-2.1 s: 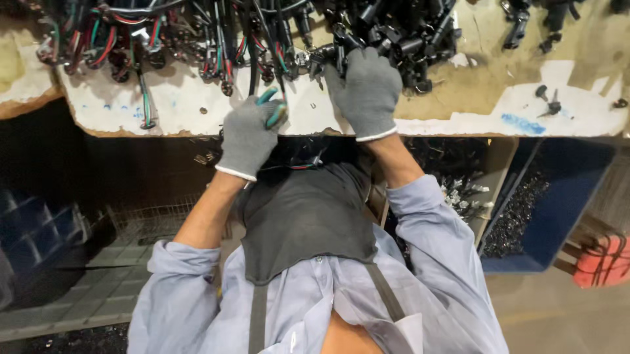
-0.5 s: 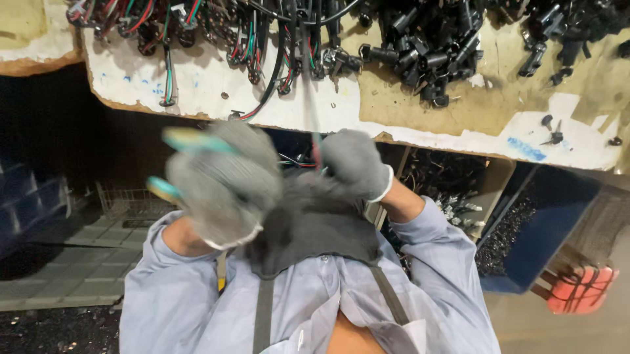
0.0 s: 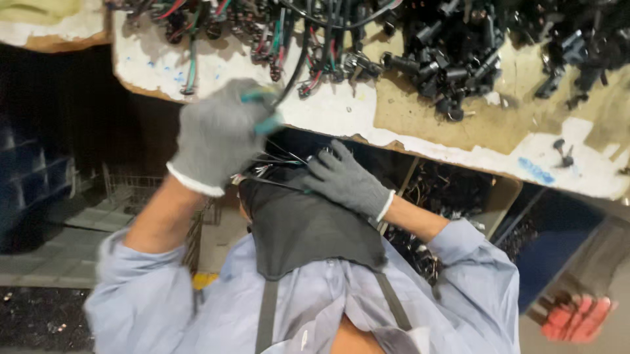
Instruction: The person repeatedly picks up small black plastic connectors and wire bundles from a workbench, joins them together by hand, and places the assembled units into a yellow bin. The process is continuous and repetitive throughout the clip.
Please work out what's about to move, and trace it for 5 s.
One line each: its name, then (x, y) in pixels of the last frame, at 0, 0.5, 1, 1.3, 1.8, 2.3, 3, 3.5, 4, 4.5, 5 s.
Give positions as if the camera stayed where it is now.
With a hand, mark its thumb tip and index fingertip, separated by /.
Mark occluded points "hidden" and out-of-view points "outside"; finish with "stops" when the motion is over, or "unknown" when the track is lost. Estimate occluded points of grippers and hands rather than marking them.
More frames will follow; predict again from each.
teal and yellow handled pliers: (260, 110) (293, 103) (294, 109) (311, 126) (322, 150) (361, 219) (301, 92) (272, 95) (274, 121) (205, 136) (317, 121)
black cable with colored wires: (295, 69) (314, 64) (314, 63) (358, 95) (355, 91) (277, 136) hidden hidden hidden hidden hidden
black cable with colored wires: hidden hidden hidden hidden hidden hidden (318, 41) (315, 55) (310, 70) (270, 60) (333, 76)
black plastic connector: (364, 67) (364, 70) (389, 128) (348, 159) (356, 160) hidden hidden hidden hidden hidden hidden
black plastic connector: hidden hidden (411, 45) (411, 45) (411, 45) (411, 45) (405, 59) (376, 134) (372, 139) (367, 144) (363, 150)
left hand: (269, 123)/(266, 111) (291, 120)/(303, 109) (293, 122)/(308, 98) (341, 145)/(346, 117) (340, 185)/(340, 157) (355, 215)/(351, 206) (308, 106)/(306, 93) (313, 127)/(316, 98) (313, 139)/(314, 109) (290, 119)/(281, 93) (349, 143)/(353, 115)
right hand: (314, 188)/(302, 178) (354, 77)/(375, 58) (381, 119)/(376, 111) (327, 184)/(334, 137) (324, 180)/(340, 158) (318, 199)/(308, 179) (392, 82)/(410, 60) (345, 134)/(344, 127) (355, 147)/(361, 142) (359, 144)/(362, 143) (334, 183)/(354, 131)

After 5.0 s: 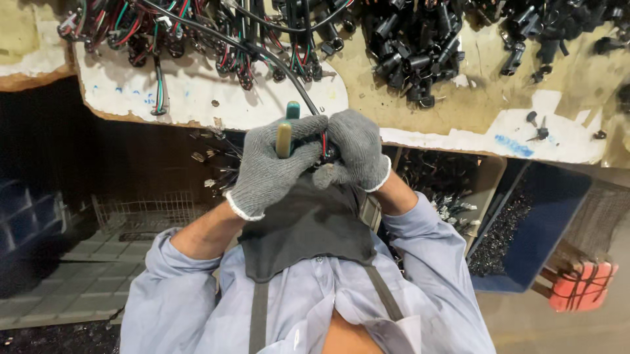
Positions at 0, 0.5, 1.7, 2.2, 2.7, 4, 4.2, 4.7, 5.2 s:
teal and yellow handled pliers: (287, 130) (264, 186) (260, 8) hidden hidden (264, 113) (260, 108) (286, 136) (293, 267)
black cable with colored wires: (298, 87) (262, 104) hidden hidden hidden hidden hidden hidden hidden
black cable with colored wires: hidden hidden hidden hidden hidden (258, 60) (260, 59) (324, 95) (291, 143)
bunch of black cables: hidden (263, 25) (282, 21) hidden hidden (287, 42) stops
black plastic connector: hidden hidden hidden (392, 55) (360, 101) (353, 115) (346, 131) (323, 156) hidden
left hand: (320, 148)/(321, 121) (303, 207)/(304, 185) outside unknown
right hand: (312, 186)/(325, 136) (298, 186)/(301, 167) (312, 22)/(329, 13) (415, 42)/(387, 30) (346, 92)/(353, 88) (336, 114)/(347, 101) (326, 127)/(338, 117) (299, 183)/(308, 141) (301, 207)/(307, 191)

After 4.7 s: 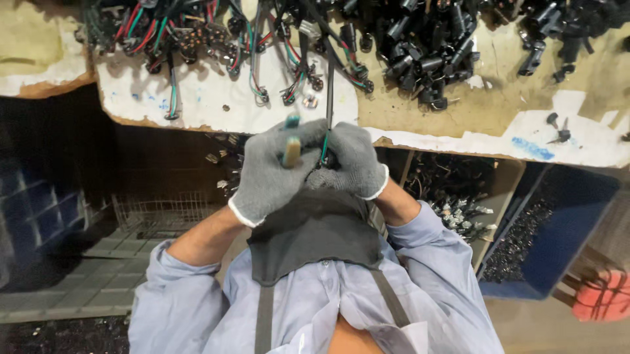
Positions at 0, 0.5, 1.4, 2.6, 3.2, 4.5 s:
teal and yellow handled pliers: (291, 141) (298, 270) (278, 90) (294, 132) (284, 242) (224, 101)
black cable with colored wires: (330, 98) (298, 146) hidden hidden hidden hidden
black cable with colored wires: hidden hidden (265, 53) (313, 95) (285, 125) hidden
black plastic connector: hidden hidden (356, 34) (334, 159) hidden hidden
left hand: (318, 151)/(322, 126) (323, 260)/(330, 253) (287, 102)/(282, 87) (326, 158)/(332, 138) (319, 257)/(330, 249) (240, 114)/(244, 98)
right hand: (305, 186)/(314, 144) (308, 210)/(314, 194) (335, 55)/(348, 47) (320, 193)/(320, 139) (307, 206)/(302, 185) (412, 68)/(426, 54)

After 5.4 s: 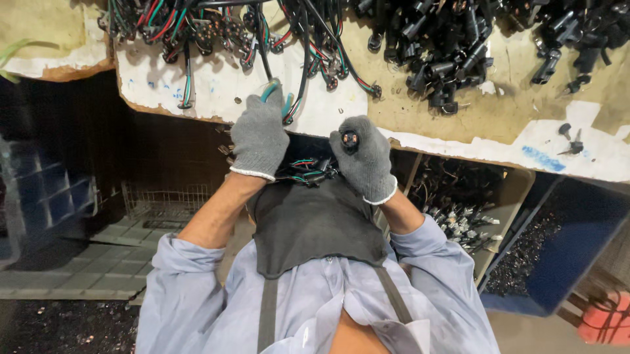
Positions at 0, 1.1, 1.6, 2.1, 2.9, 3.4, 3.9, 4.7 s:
teal and yellow handled pliers: (278, 99) (315, 271) (284, 107) (292, 101) (220, 167) (316, 60) (284, 92) (289, 116)
black cable with colored wires: (264, 54) (260, 142) hidden hidden hidden hidden hidden hidden
black cable with colored wires: (304, 69) (304, 69) (307, 64) (310, 64) (313, 111) (279, 174) hidden hidden
black cable with colored wires: hidden hidden hidden hidden hidden hidden (296, 58) (325, 88)
black plastic connector: hidden hidden hidden (444, 96) (310, 180) hidden hidden hidden
black plastic connector: hidden hidden hidden hidden hidden hidden (434, 88) (330, 148)
left hand: (270, 117)/(272, 82) (336, 252)/(350, 242) (294, 113)/(292, 100) (288, 118)/(297, 101) (293, 175)/(294, 155) (323, 72)/(316, 60) (290, 102)/(290, 94) (319, 138)/(323, 118)
right hand: (333, 134)/(345, 127) (301, 203)/(304, 195) (376, 129)/(375, 110) (417, 77)/(433, 68) (309, 179)/(318, 166) (332, 159)/(338, 140) (417, 84)/(434, 70) (311, 178)/(324, 135)

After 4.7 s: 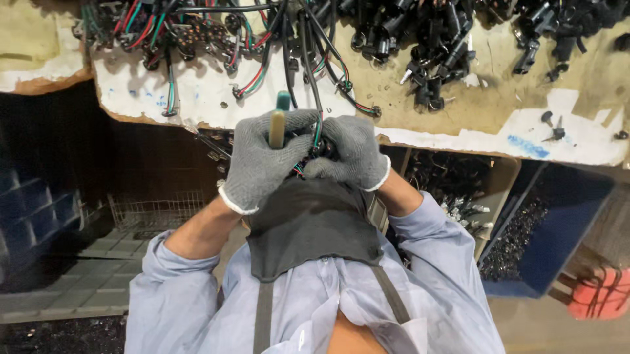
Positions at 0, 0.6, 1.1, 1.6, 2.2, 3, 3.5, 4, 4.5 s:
teal and yellow handled pliers: (280, 119) (220, 110) (282, 135) (249, 89) (243, 114) (283, 144) (266, 251) (350, 218) (299, 105)
black cable with colored wires: (269, 49) (269, 49) (269, 49) (271, 43) (299, 100) (314, 111) (284, 141) (264, 150) hidden
black cable with colored wires: (287, 69) (287, 69) (287, 69) (287, 69) (287, 69) (287, 69) (287, 69) (287, 69) (311, 60)
black plastic connector: hidden hidden hidden (313, 32) (325, 141) (324, 171) hidden hidden hidden
left hand: (311, 139)/(314, 119) (284, 133)/(280, 130) (296, 158)/(301, 143) (252, 98)/(252, 82) (276, 145)/(279, 120) (308, 175)/(307, 160) (308, 244)/(313, 232) (346, 211)/(352, 198) (310, 125)/(302, 120)
right hand: (306, 179)/(316, 136) (305, 170)/(314, 147) (305, 204)/(305, 177) (299, 50)/(314, 30) (315, 158)/(316, 124) (310, 201)/(314, 159) (299, 208)/(297, 188) (299, 218)/(299, 194) (388, 51)/(387, 19)

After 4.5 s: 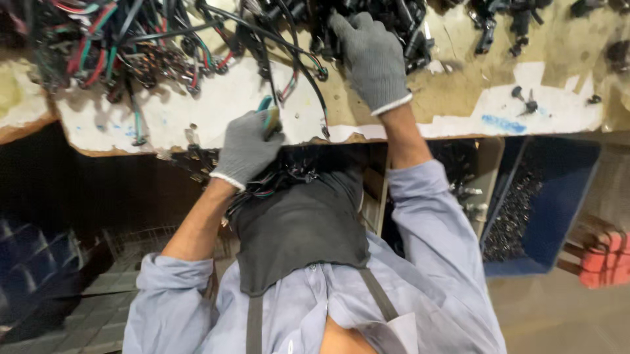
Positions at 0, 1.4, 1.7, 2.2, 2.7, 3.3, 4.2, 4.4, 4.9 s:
teal and yellow handled pliers: (268, 114) (174, 195) (314, 218) (249, 99) (252, 97) (201, 114) (267, 266) (292, 162) (268, 93)
black cable with colored wires: (268, 69) (256, 117) (225, 173) hidden hidden hidden hidden hidden hidden
black cable with colored wires: (295, 54) (295, 54) (295, 54) (273, 59) (273, 51) (256, 60) (261, 152) (206, 146) hidden
black cable with colored wires: hidden (277, 45) (277, 45) (277, 45) (277, 45) (277, 45) (277, 45) (277, 45) (245, 48)
black plastic connector: (337, 41) (290, 185) hidden hidden hidden hidden hidden hidden hidden
left hand: (282, 133)/(274, 128) (258, 193)/(255, 192) (319, 216)/(324, 192) (258, 114)/(260, 103) (259, 110)/(260, 97) (241, 114)/(239, 84) (310, 250)/(314, 242) (314, 170)/(310, 160) (287, 113)/(269, 97)
right hand: (345, 49)/(337, 19) (280, 197)/(287, 175) (283, 219)/(281, 203) (344, 46)/(332, 36) (339, 44)/(342, 40) (345, 46)/(335, 27) (285, 208)/(283, 190) (286, 209)/(279, 189) (304, 27)/(324, 20)

